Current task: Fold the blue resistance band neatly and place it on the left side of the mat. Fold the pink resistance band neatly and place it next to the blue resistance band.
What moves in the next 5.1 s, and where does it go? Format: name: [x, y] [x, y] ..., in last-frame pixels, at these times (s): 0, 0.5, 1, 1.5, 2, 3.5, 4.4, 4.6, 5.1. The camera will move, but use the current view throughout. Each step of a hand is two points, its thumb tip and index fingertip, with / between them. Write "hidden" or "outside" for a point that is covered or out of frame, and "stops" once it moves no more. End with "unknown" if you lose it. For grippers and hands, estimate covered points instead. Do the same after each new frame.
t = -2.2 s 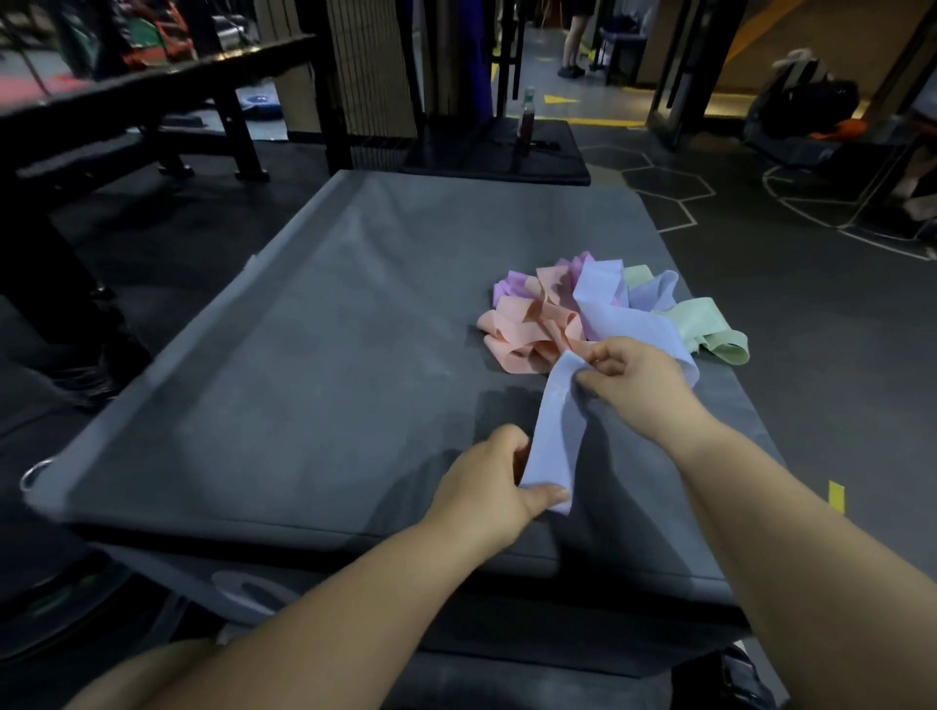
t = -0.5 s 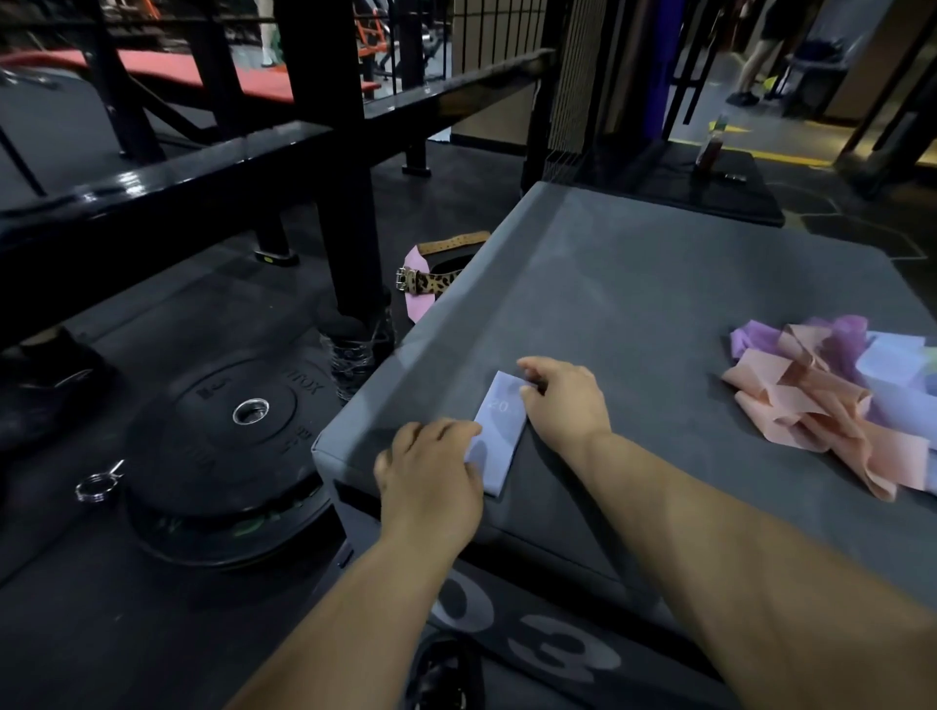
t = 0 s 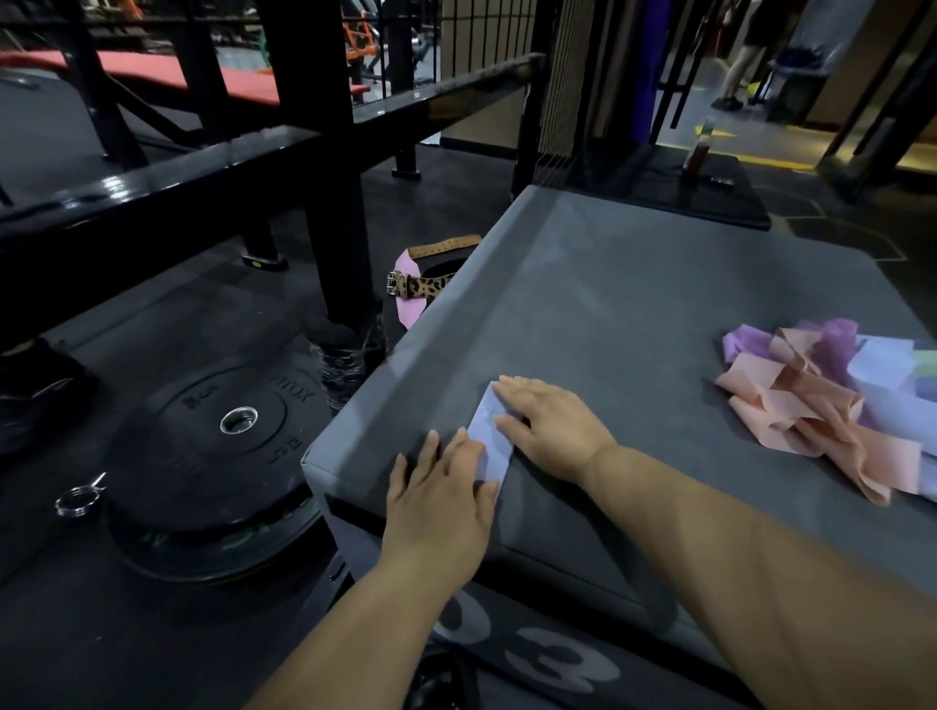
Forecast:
pink resistance band: [763, 401] [763, 401] [763, 401] [763, 401] [763, 401] [776, 417] [700, 487] [736, 498] [837, 563]
left hand: [483, 468]/[478, 438] [489, 478]/[467, 421] [486, 477]/[466, 426] [521, 471]/[483, 413] [821, 491]/[770, 446] [769, 418]/[766, 408] [689, 475]/[693, 474] [712, 478]/[716, 479] [767, 527]/[766, 533]
right hand: [500, 413]/[496, 377] [501, 417]/[497, 377] [499, 411]/[491, 379] [604, 435]/[592, 402] [930, 515]/[897, 477] [866, 468]/[857, 452] [761, 511]/[736, 465] [821, 523]/[821, 515] [923, 602]/[911, 545]

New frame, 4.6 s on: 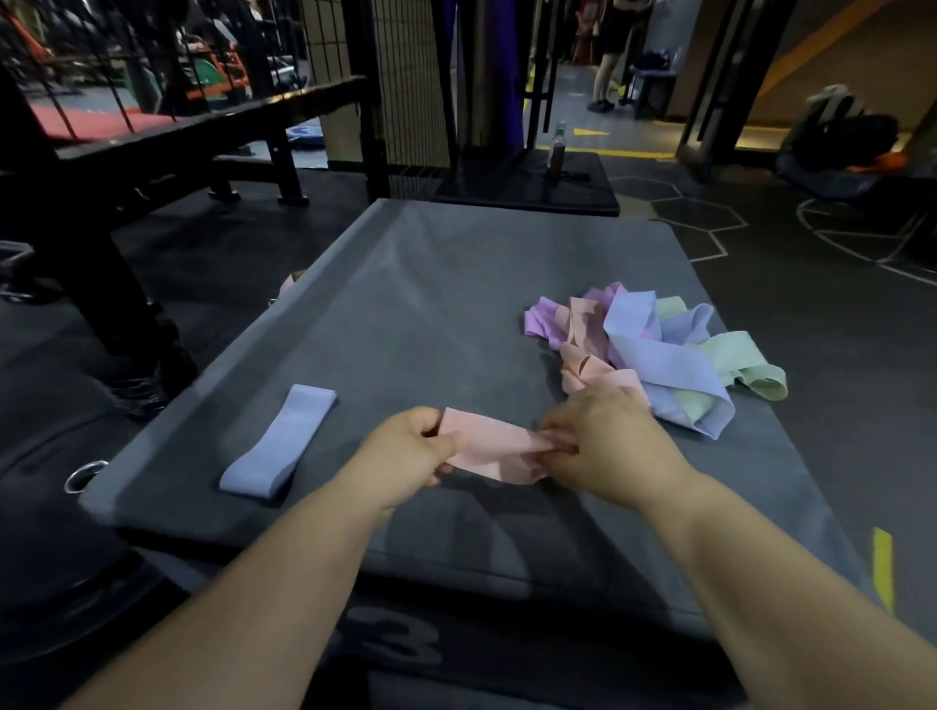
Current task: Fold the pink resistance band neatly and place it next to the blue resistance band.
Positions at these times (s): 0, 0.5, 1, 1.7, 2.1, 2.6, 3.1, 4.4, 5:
pink resistance band: [501, 448] [580, 485] [563, 490] [545, 487] [583, 471] [576, 468] [580, 488] [586, 491] [607, 493]
left hand: [459, 434]/[467, 434] [518, 466]/[511, 471] [478, 474]/[479, 457] [450, 467]/[455, 451] [473, 475]/[476, 456] [455, 456]/[458, 441] [454, 462]/[455, 445] [573, 505]/[567, 450] [553, 512]/[539, 448]
right hand: [542, 452]/[550, 446] [610, 499]/[616, 456] [668, 489]/[651, 453] [646, 482]/[656, 477] [696, 485]/[691, 448] [687, 489]/[706, 484] [688, 481]/[705, 492] [608, 529]/[588, 458] [711, 537]/[686, 459]

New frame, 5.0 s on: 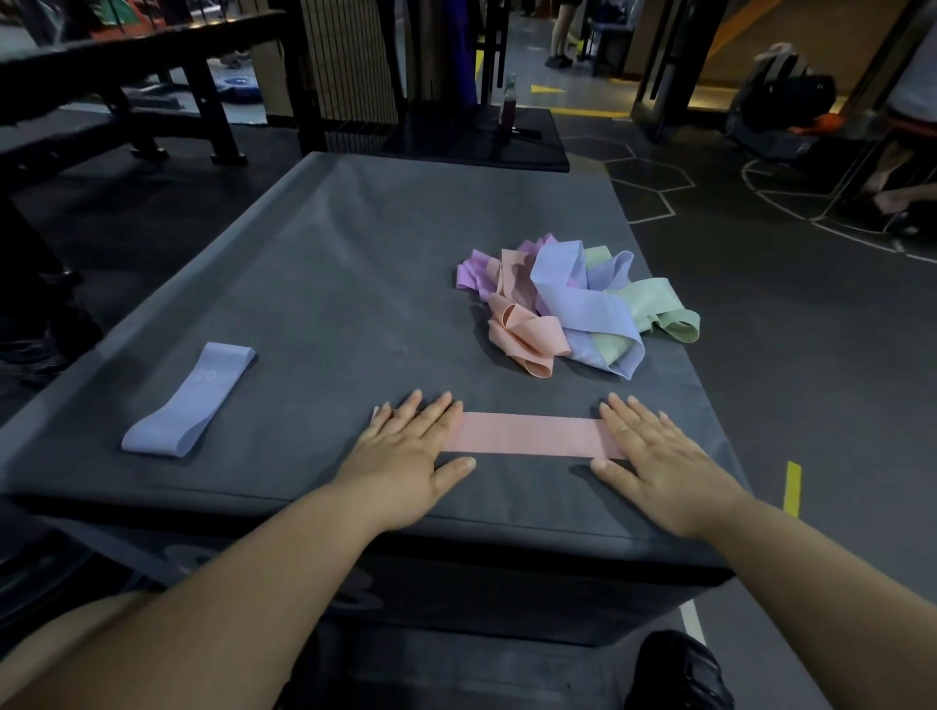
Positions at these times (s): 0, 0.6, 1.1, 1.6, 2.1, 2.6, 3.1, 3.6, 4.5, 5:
pink resistance band: [524, 433] [520, 431] [486, 432] [475, 432] [478, 420] [546, 414] [586, 428] [591, 436] [592, 430] [583, 426]
left hand: [467, 452]/[457, 393] [445, 414]/[443, 386] [400, 418]/[380, 392] [442, 387]/[442, 390] [457, 411]/[458, 366] [515, 436]/[500, 363] [539, 448]/[529, 382] [548, 458]/[539, 399] [528, 421]/[531, 396] [525, 437]/[540, 441]
right hand: [604, 461]/[597, 397] [605, 452]/[595, 392] [554, 429]/[537, 415] [489, 412]/[469, 412] [492, 394]/[494, 402] [585, 396]/[581, 402] [653, 424]/[653, 430] [665, 434]/[664, 439] [665, 422]/[660, 416] [650, 403]/[637, 393]

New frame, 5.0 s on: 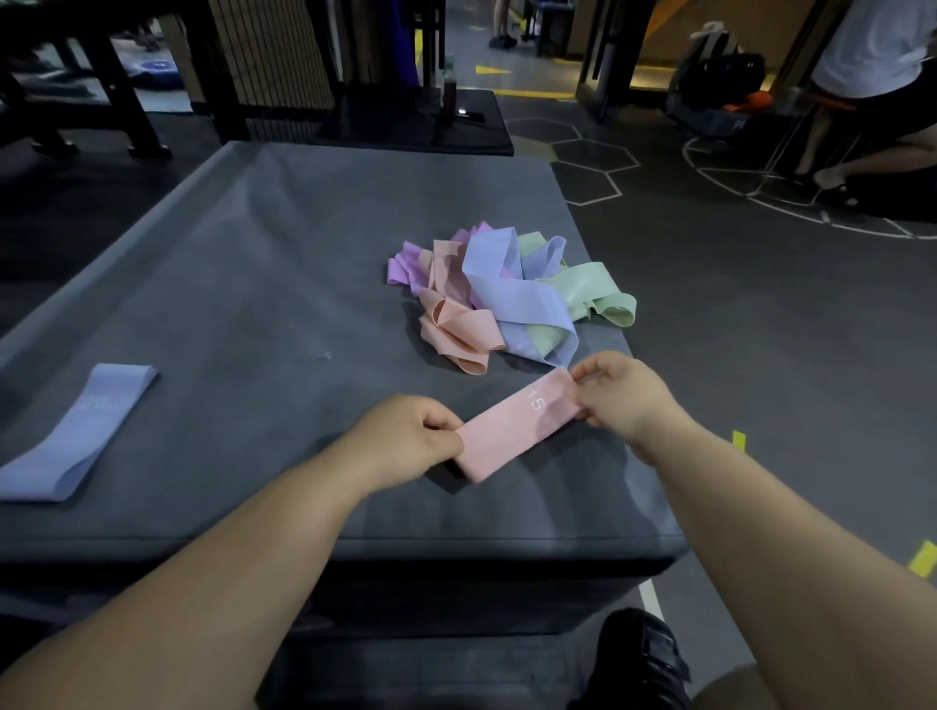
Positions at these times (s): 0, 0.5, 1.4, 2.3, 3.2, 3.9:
pink resistance band: [515, 425] [488, 441] stops
left hand: [455, 442]/[470, 445] [430, 466]/[434, 444] [428, 482]/[484, 437] [469, 553]/[490, 463] [465, 524]/[474, 450] [461, 470]/[480, 423]
right hand: [584, 393]/[569, 384] [549, 390]/[531, 379] [556, 425]/[517, 403] [512, 436]/[506, 379] stops

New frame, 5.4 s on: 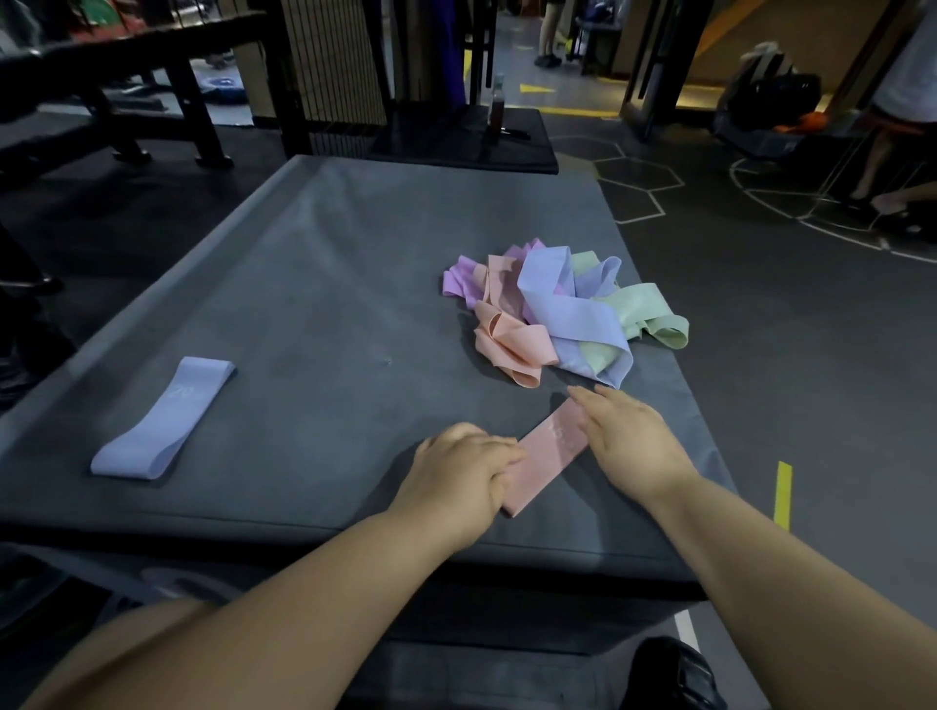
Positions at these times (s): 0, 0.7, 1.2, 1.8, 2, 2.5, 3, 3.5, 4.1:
pink resistance band: [545, 454] [540, 447] [401, 447] [343, 436] [338, 435] [329, 438] [328, 435] [330, 435] [336, 433]
left hand: [505, 462]/[529, 437] [507, 462]/[501, 457] [373, 493]/[370, 491] [321, 474]/[317, 463] [316, 468]/[310, 457] [311, 468]/[295, 460] [311, 469]/[293, 455] [297, 469]/[342, 441] [316, 461]/[328, 425]
right hand: [586, 414]/[573, 386] [575, 396]/[590, 408] [437, 383]/[440, 378] [380, 376]/[376, 369] [376, 373]/[373, 368] [370, 377]/[365, 372] [365, 375]/[358, 368] [358, 393]/[347, 367] [358, 395]/[349, 362]

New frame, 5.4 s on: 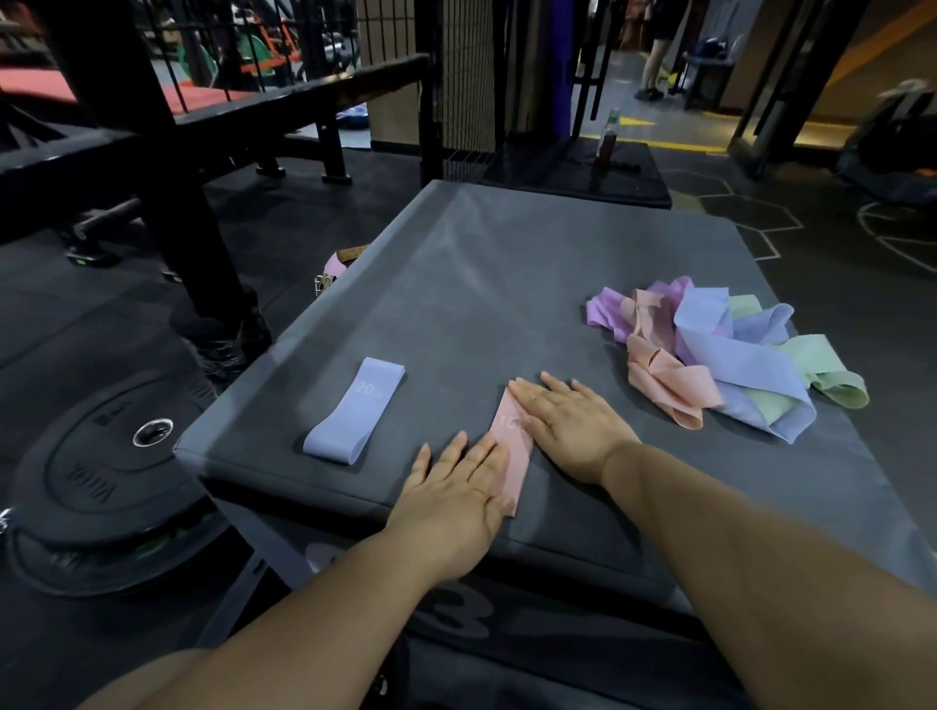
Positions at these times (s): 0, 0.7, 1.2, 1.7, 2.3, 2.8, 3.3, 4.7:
pink resistance band: [511, 447] [515, 417] stops
blue resistance band: [742, 360] [742, 360] [742, 360] [758, 374] [760, 389] [778, 405] [781, 399] [730, 399]
light green resistance band: [817, 366] [817, 366] [817, 366] [817, 366] [817, 366] [819, 360] [831, 357] [799, 381]
left hand: [503, 485]/[504, 434] [578, 471]/[570, 438] [687, 387]/[672, 395] [734, 376]/[747, 337] [712, 342]/[700, 349] [773, 360]/[749, 371] [753, 360]/[721, 380] [706, 347]/[663, 333]
right hand: [521, 412]/[510, 379] [695, 393]/[689, 366] [777, 365]/[790, 333] [781, 381]/[788, 359] [808, 400]/[805, 393] [793, 378]/[792, 402] [808, 374]/[807, 376] [837, 389]/[846, 350]

